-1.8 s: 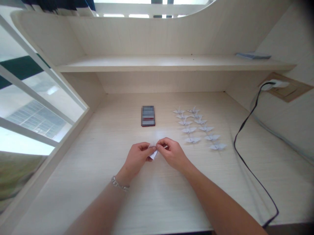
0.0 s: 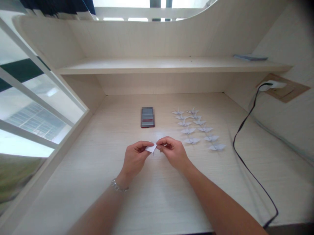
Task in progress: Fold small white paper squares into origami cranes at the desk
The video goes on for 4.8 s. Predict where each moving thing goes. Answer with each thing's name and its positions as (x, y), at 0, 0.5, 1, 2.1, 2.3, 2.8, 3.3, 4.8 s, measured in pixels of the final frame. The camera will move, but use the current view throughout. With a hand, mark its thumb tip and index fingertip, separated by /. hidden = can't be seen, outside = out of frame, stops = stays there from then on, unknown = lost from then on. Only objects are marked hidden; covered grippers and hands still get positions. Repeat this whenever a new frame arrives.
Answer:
partly folded white paper: (153, 149) (152, 149) (153, 148) (156, 147) (156, 147) (156, 148) (156, 147) (157, 154)
left hand: (153, 150)/(154, 145) (153, 149)/(153, 146) (154, 149)/(154, 146) (153, 147)/(156, 144) (154, 147)/(156, 144) (154, 146)/(155, 145) (155, 146)/(156, 146) (158, 150)/(159, 153)

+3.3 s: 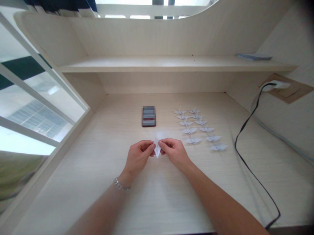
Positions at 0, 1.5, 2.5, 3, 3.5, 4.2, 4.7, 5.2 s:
partly folded white paper: (157, 147) (158, 154) (160, 157) (160, 157) (160, 157) (160, 157) (157, 146) (158, 148)
left hand: (156, 145)/(157, 145) (160, 149)/(160, 153) (161, 153)/(162, 155) (161, 153)/(161, 155) (161, 153)/(160, 156) (160, 151)/(161, 153) (156, 146)/(158, 146) (156, 146)/(157, 146)

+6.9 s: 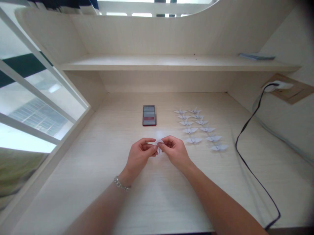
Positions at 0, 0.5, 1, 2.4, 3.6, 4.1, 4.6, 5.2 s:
partly folded white paper: (158, 146) (159, 145) (159, 145) (163, 143) (164, 142) (160, 145) (156, 147) (155, 147)
left hand: (158, 147)/(156, 141) (160, 149)/(157, 142) (160, 149)/(158, 143) (164, 156)/(163, 158) (165, 156)/(165, 158) (163, 155)/(159, 147) (153, 145)/(154, 144) (154, 144)/(152, 142)
right hand: (159, 144)/(159, 144) (160, 143)/(160, 144) (160, 143)/(160, 143) (164, 138)/(164, 140) (165, 137)/(165, 139) (161, 141)/(161, 142) (160, 146)/(158, 143) (158, 147)/(158, 145)

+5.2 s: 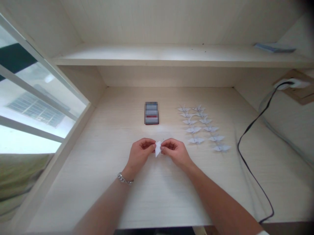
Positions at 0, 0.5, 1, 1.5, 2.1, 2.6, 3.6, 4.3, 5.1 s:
partly folded white paper: (158, 148) (162, 144) (161, 148) stops
left hand: (157, 146)/(156, 143) (160, 148)/(160, 144) (160, 151)/(159, 146) (159, 150)/(158, 147) (159, 151)/(159, 149) (159, 151)/(158, 148) (161, 152)/(163, 154) (160, 153)/(161, 152) (154, 149)/(154, 150)
right hand: (161, 149)/(161, 146) (164, 146)/(165, 137) (163, 148)/(163, 145) (163, 149)/(163, 146) (162, 150)/(161, 152) (164, 152)/(162, 155) (166, 152)/(165, 153) (171, 152)/(169, 154) (173, 151)/(171, 151)

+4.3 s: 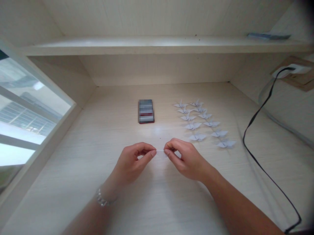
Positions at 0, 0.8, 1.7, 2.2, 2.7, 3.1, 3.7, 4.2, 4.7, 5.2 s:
partly folded white paper: (160, 151) (157, 150) (159, 153) (162, 155) (158, 153) (158, 154) (158, 152) (159, 156) (161, 158) (157, 153)
left hand: (155, 154)/(157, 153) (148, 150)/(147, 152) (153, 156)/(156, 154) (156, 158)/(161, 152) (153, 156)/(156, 156) (155, 157)/(157, 158) (151, 153)/(152, 155) (151, 159)/(154, 162) (157, 160)/(164, 156) (156, 156)/(159, 158)
right hand: (168, 153)/(166, 155) (171, 151)/(168, 152) (167, 153)/(164, 155) (163, 152)/(162, 151) (162, 157)/(160, 156) (162, 158)/(159, 157) (171, 151)/(165, 152) (168, 155)/(167, 158) (163, 153)/(162, 157) (161, 153)/(159, 153)

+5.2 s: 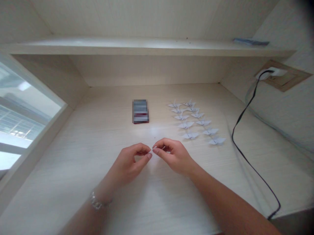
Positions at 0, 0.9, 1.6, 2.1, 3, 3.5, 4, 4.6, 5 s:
partly folded white paper: (152, 151) (153, 150) (153, 150) (154, 146) (153, 142) stops
left hand: (151, 155)/(153, 156) (151, 153)/(153, 154) (148, 150)/(148, 150) (151, 149)/(150, 149) (152, 149)/(151, 146) stops
right hand: (156, 151)/(153, 152) (156, 154)/(154, 156) (159, 151)/(157, 153) (158, 146)/(158, 147) (157, 146)/(155, 141) (158, 145)/(154, 140) (156, 148)/(156, 144) (151, 156)/(152, 146) (150, 158)/(151, 147)

